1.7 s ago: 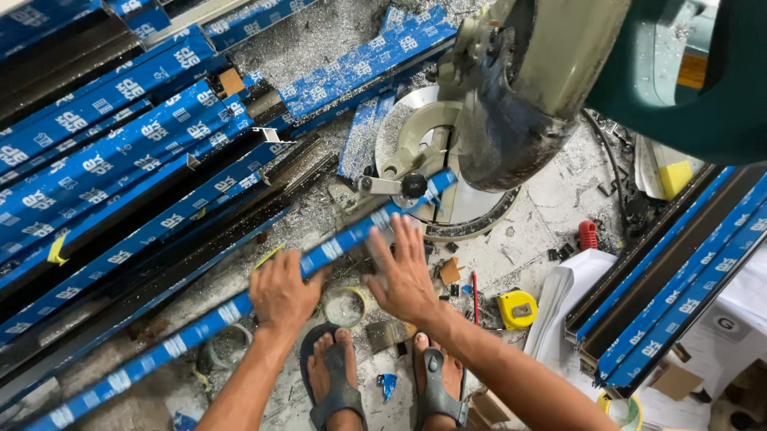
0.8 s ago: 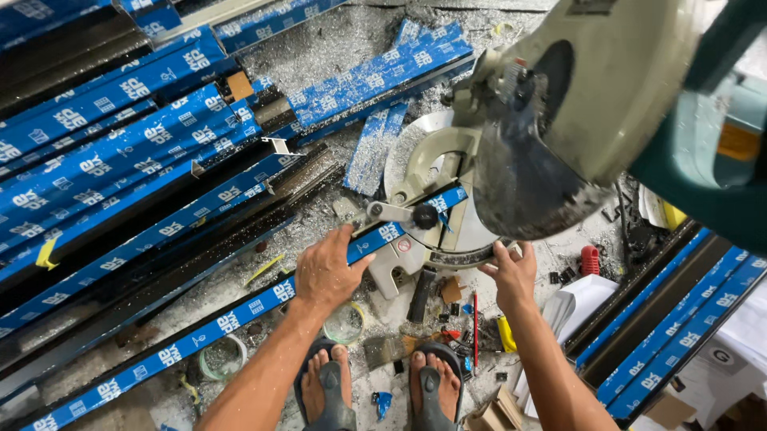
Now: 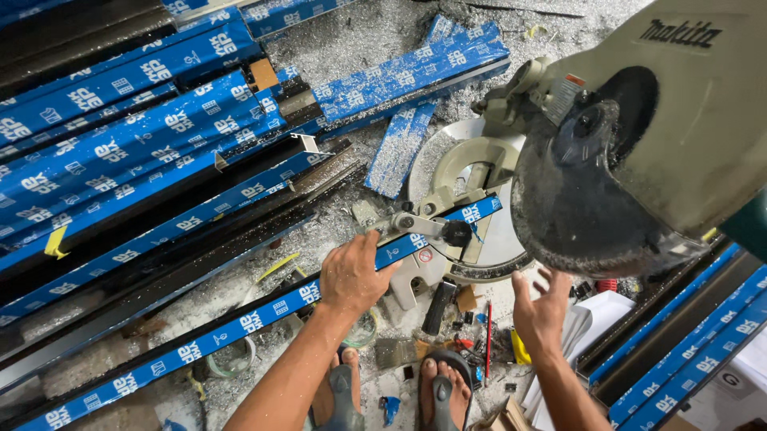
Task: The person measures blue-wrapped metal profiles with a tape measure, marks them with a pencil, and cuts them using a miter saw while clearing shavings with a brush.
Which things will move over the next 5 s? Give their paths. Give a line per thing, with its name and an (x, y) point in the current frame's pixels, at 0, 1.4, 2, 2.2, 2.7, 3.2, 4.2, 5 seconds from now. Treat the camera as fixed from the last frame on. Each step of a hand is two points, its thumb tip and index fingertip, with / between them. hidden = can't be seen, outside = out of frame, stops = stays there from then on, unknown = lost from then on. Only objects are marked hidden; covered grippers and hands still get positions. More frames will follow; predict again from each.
long blue-wrapped metal profile: (270, 314) (271, 314) (284, 310) (290, 305) (273, 318) (267, 318) (285, 303) (311, 294)
miter saw with green handle: (623, 156) (623, 156) (623, 156) (623, 156) (657, 147) (600, 223) (595, 222) (597, 229)
right hand: (516, 274)/(555, 253) (435, 243)/(467, 231) (440, 243)/(455, 233) (441, 252)/(467, 232) outside (652, 346)/outside (604, 347)/(721, 322) (597, 349)/(704, 327)

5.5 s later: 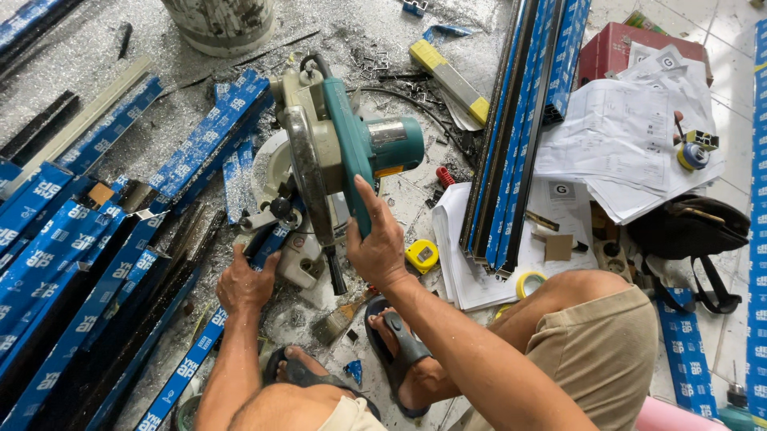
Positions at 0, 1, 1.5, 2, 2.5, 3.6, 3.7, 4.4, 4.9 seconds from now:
long blue-wrapped metal profile: (221, 321) (212, 330) (207, 340) (191, 359) (189, 357) (173, 387) (173, 389) (161, 406) (153, 415)
miter saw with green handle: (330, 153) (325, 160) (302, 112) (268, 85) (268, 85) (288, 103) (291, 112) (314, 151) (325, 159)
right hand: (353, 221)/(360, 177) (354, 234)/(359, 205) (319, 118)/(318, 10) (362, 156)/(363, 141) (332, 219)/(331, 217) (306, 86)/outside (310, 109)/(300, 10) (347, 205)/(350, 148) (351, 230)/(361, 195)

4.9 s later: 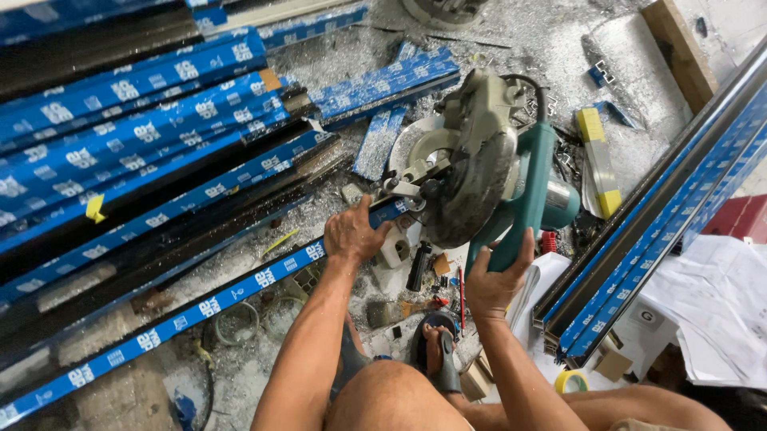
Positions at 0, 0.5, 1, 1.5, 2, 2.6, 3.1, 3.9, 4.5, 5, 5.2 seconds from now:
long blue-wrapped metal profile: (222, 302) (267, 277) (281, 267) (278, 270) (311, 253) (361, 263) (355, 268) (355, 266) (357, 264) (354, 264) (339, 263)
miter saw with green handle: (485, 168) (538, 117) (541, 111) (558, 111) stops
left hand: (389, 226)/(370, 207) (393, 220)/(364, 198) (393, 219)/(362, 193) (395, 220)/(364, 200) (391, 223)/(357, 204) (390, 254)/(370, 260) (366, 274)/(351, 260) (369, 268)/(354, 253) (372, 262)/(357, 253) (380, 253)/(367, 243) (368, 259)/(355, 253)
right hand: (487, 246)/(531, 226) (605, 130)/(721, 46) (626, 114)/(708, 10) (415, 212)/(428, 187) (396, 251)/(397, 256) (404, 256)/(406, 239) (395, 258)/(401, 242) (464, 224)/(477, 210) (475, 218)/(475, 222) (491, 207)/(492, 205) (524, 199)/(535, 191)

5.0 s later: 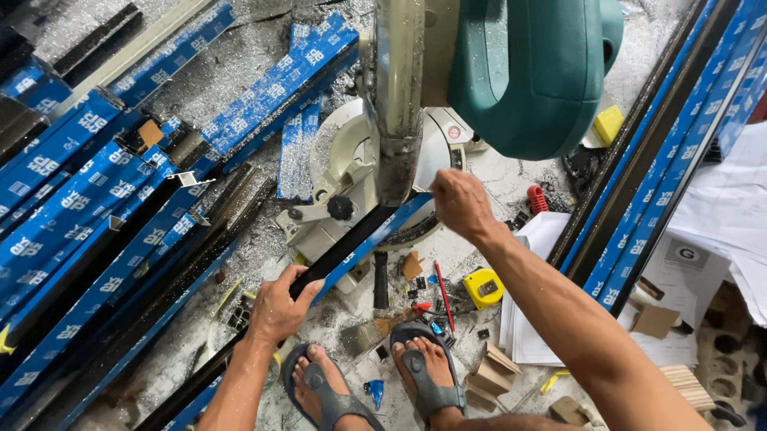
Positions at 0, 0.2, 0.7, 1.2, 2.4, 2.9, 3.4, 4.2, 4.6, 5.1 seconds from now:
long blue-wrapped metal profile: (294, 305) (278, 309) (276, 313) (273, 314) (267, 323) (273, 323) (270, 307) (300, 284) stops
left hand: (318, 285)/(306, 276) (307, 295)/(298, 288) (302, 291)/(296, 287) (303, 290)/(297, 286) (218, 357)/(223, 356) (211, 361)/(217, 358) (190, 369)/(194, 370) (218, 368)/(199, 357) (300, 316)/(267, 294) (314, 302)/(278, 289)
right hand: (445, 186)/(445, 184) (478, 167)/(489, 153) (410, 200)/(437, 173) (424, 196)/(453, 174) (374, 243)/(370, 232) (466, 137)/(452, 154) (480, 105)/(482, 116) (412, 193)/(410, 159) (409, 204)/(426, 154) (463, 275)/(471, 245)

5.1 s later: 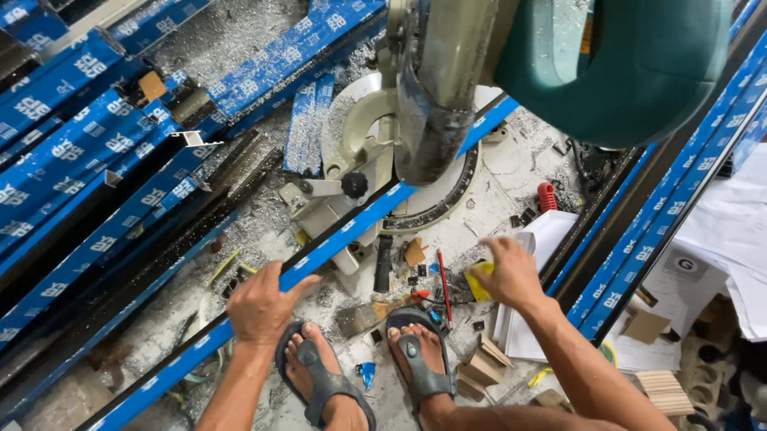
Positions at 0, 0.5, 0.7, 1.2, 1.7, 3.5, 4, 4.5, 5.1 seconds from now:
long blue-wrapped metal profile: (306, 263) (286, 276) stops
yellow tape measure: (482, 280) (484, 266) (428, 296) (352, 350) (347, 357) (296, 334) hidden hidden (285, 340)
red pencil: (443, 285) (452, 278) (430, 235) (433, 249) (405, 259) hidden hidden hidden (509, 166)
left hand: (316, 284)/(280, 267) (347, 319)/(328, 288) (399, 316)/(399, 292) (359, 321)/(371, 310) (355, 324)/(364, 311) (418, 333)/(406, 325) (399, 331)/(399, 329) (295, 316)/(284, 306) (284, 301)/(259, 265)
right hand: (468, 269)/(479, 240) (466, 275)/(478, 254) (414, 310)/(432, 275) (433, 259)/(437, 258) (407, 283)/(422, 274) (430, 235)/(425, 235) (528, 133)/(524, 125) (524, 111)/(514, 115) (498, 145)/(486, 151)

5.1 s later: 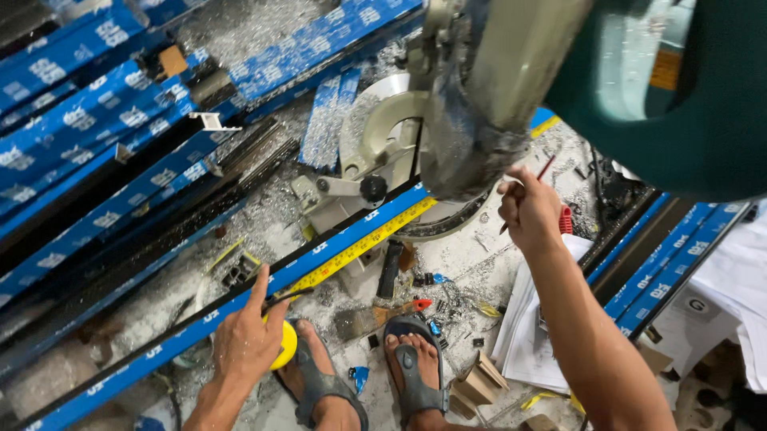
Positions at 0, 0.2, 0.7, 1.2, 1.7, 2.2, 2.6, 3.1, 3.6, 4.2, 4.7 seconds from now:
yellow tape measure: (282, 345) (281, 344) (279, 344) (279, 344) (280, 345) (280, 343) (280, 344) (280, 342) (281, 344) (309, 372) (366, 352)
red pencil: (530, 192) (510, 210) (474, 237) (426, 215) (425, 216) (423, 214) (422, 218) (425, 213) (424, 215) (470, 296) (423, 342)
left hand: (285, 303)/(263, 262) (284, 303)/(267, 262) (282, 303)/(270, 266) (281, 306)/(270, 267) (282, 305)/(270, 267) (281, 304)/(270, 265) (282, 305)/(269, 266) (282, 306)/(270, 269) (282, 305)/(269, 267) (329, 326)/(336, 331) (381, 304)/(375, 306)
right hand: (522, 169)/(508, 173) (532, 187)/(489, 196) (412, 232)/(404, 224) (386, 230)/(380, 229) (388, 229)/(381, 228) (387, 228)/(380, 227) (386, 230)/(381, 227) (386, 229)/(381, 226) (388, 226)/(381, 227) (425, 279)/(414, 281) (377, 349)/(382, 324)

